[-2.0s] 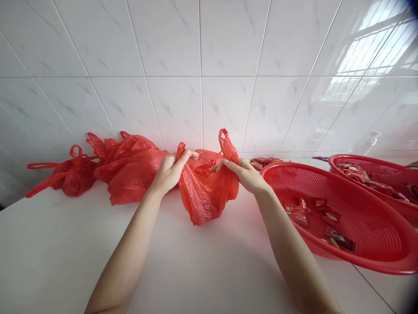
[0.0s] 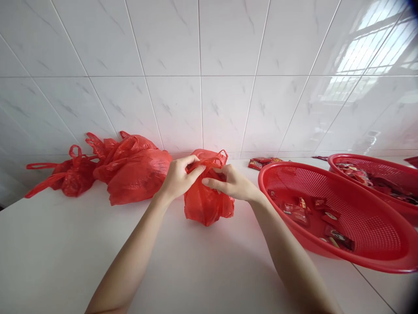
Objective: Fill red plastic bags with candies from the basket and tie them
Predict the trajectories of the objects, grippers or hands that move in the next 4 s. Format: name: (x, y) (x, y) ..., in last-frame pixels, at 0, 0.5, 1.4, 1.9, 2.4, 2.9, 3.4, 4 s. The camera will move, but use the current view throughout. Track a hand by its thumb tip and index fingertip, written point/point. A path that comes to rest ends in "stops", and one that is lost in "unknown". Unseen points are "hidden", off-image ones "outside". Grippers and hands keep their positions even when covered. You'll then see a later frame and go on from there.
small red plastic bag of candies: (208, 199) (216, 204) (204, 201) (202, 198) (206, 191) (206, 191) (207, 202) (204, 217)
left hand: (206, 165)/(202, 173) (215, 178)/(216, 165) (201, 172)/(205, 175) (203, 166)/(205, 174) (194, 166)/(198, 167) (191, 169)/(193, 170) (215, 180)/(215, 168) (209, 164)/(212, 173)
right hand: (205, 181)/(217, 186) (214, 158)/(219, 176) (210, 179)/(210, 173) (211, 167)/(211, 173) (224, 164)/(226, 171) (231, 167)/(235, 175) (219, 158)/(221, 167) (206, 205)/(203, 200)

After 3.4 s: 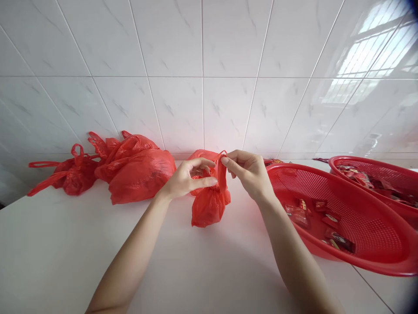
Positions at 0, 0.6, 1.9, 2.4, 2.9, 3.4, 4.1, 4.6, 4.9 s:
small red plastic bag of candies: (209, 202) (208, 218) (225, 205) (222, 206) (220, 207) (211, 211) (206, 194) (208, 195) (190, 219)
left hand: (217, 181)/(217, 169) (212, 165)/(215, 173) (223, 190)/(223, 170) (221, 193)/(222, 172) (220, 194)/(224, 171) (205, 158)/(209, 170) (194, 153)/(185, 168) (193, 151)/(194, 168) (206, 157)/(206, 175)
right hand: (222, 158)/(224, 167) (208, 205)/(205, 200) (213, 168)/(212, 177) (213, 169)/(212, 178) (210, 174)/(209, 180) (208, 178)/(206, 189) (217, 167)/(229, 178) (209, 178)/(212, 184) (200, 198)/(208, 200)

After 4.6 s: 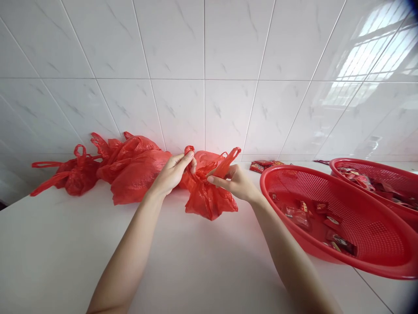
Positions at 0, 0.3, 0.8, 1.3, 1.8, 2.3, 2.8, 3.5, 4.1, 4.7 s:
small red plastic bag of candies: (210, 195) (193, 217) (217, 201) (208, 206) (181, 187) (63, 136) (76, 141) (101, 150) stops
red plastic bag holding spare bags: (208, 160) (208, 160) (208, 160) (208, 160) (208, 160) (208, 160) (208, 160) (205, 169) (213, 171) (219, 185)
left hand: (195, 152)/(195, 169) (208, 158)/(208, 176) (221, 188)/(224, 169) (222, 184)/(229, 180) (180, 163)/(177, 172) (60, 121)/(56, 122) unknown
right hand: (210, 179)/(213, 185) (201, 199)/(209, 201) (212, 177)/(219, 175) (215, 171)/(225, 182) (235, 161)/(237, 165) (256, 155)/(258, 161) (257, 157)/(258, 162) (272, 155)/(271, 159) (263, 161)/(261, 162) (239, 176)/(237, 167)

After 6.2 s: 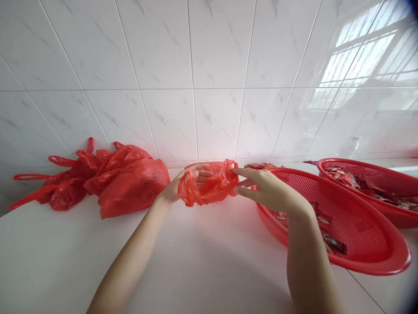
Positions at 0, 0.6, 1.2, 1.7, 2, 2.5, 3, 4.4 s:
empty red plastic bag: (209, 185) (226, 197) (241, 191) (263, 172) (258, 190) (246, 212) (249, 193) (229, 175)
red plastic bag holding spare bags: (204, 171) (204, 171) (198, 176) (196, 177) stops
left hand: (200, 172)/(209, 167) (226, 193)/(221, 171) (223, 189)/(223, 185) unknown
right hand: (239, 187)/(229, 173) (238, 175)/(230, 165) (258, 156)/(266, 145) (302, 147)/(309, 136) (270, 152)/(274, 143) (262, 156)/(266, 147) (269, 154)/(274, 144) (244, 166)/(239, 148)

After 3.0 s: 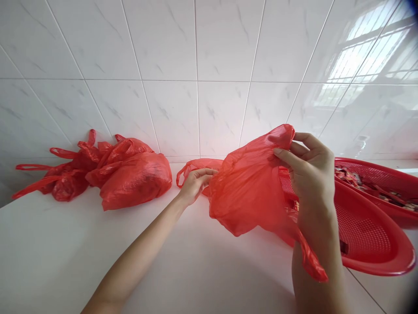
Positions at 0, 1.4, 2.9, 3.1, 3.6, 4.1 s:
empty red plastic bag: (253, 190) (235, 171) (220, 191) (223, 198) (223, 226) (213, 222)
left hand: (216, 177)/(219, 173) (234, 198)/(244, 188) (184, 192)/(184, 178) (187, 206)/(202, 185) (197, 218)/(206, 218) (183, 223)/(197, 208)
right hand: (277, 150)/(282, 139) (251, 161)/(245, 143) (276, 220)/(258, 173) (270, 203)/(256, 171) (237, 223)/(231, 230) (249, 238)/(237, 223)

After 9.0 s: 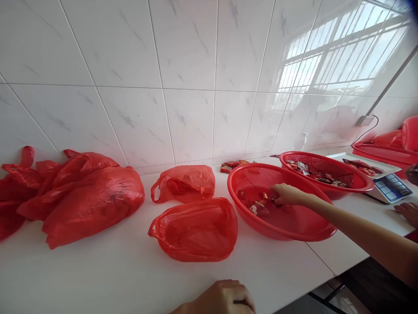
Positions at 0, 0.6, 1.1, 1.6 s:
handful of wrapped candies: (268, 204) (261, 204) (254, 197) (244, 183)
left hand: outside outside outside (207, 241)/(217, 240)
right hand: (276, 202)/(274, 199) (261, 207)/(261, 192) (255, 203)/(258, 197) (239, 190)/(238, 185)

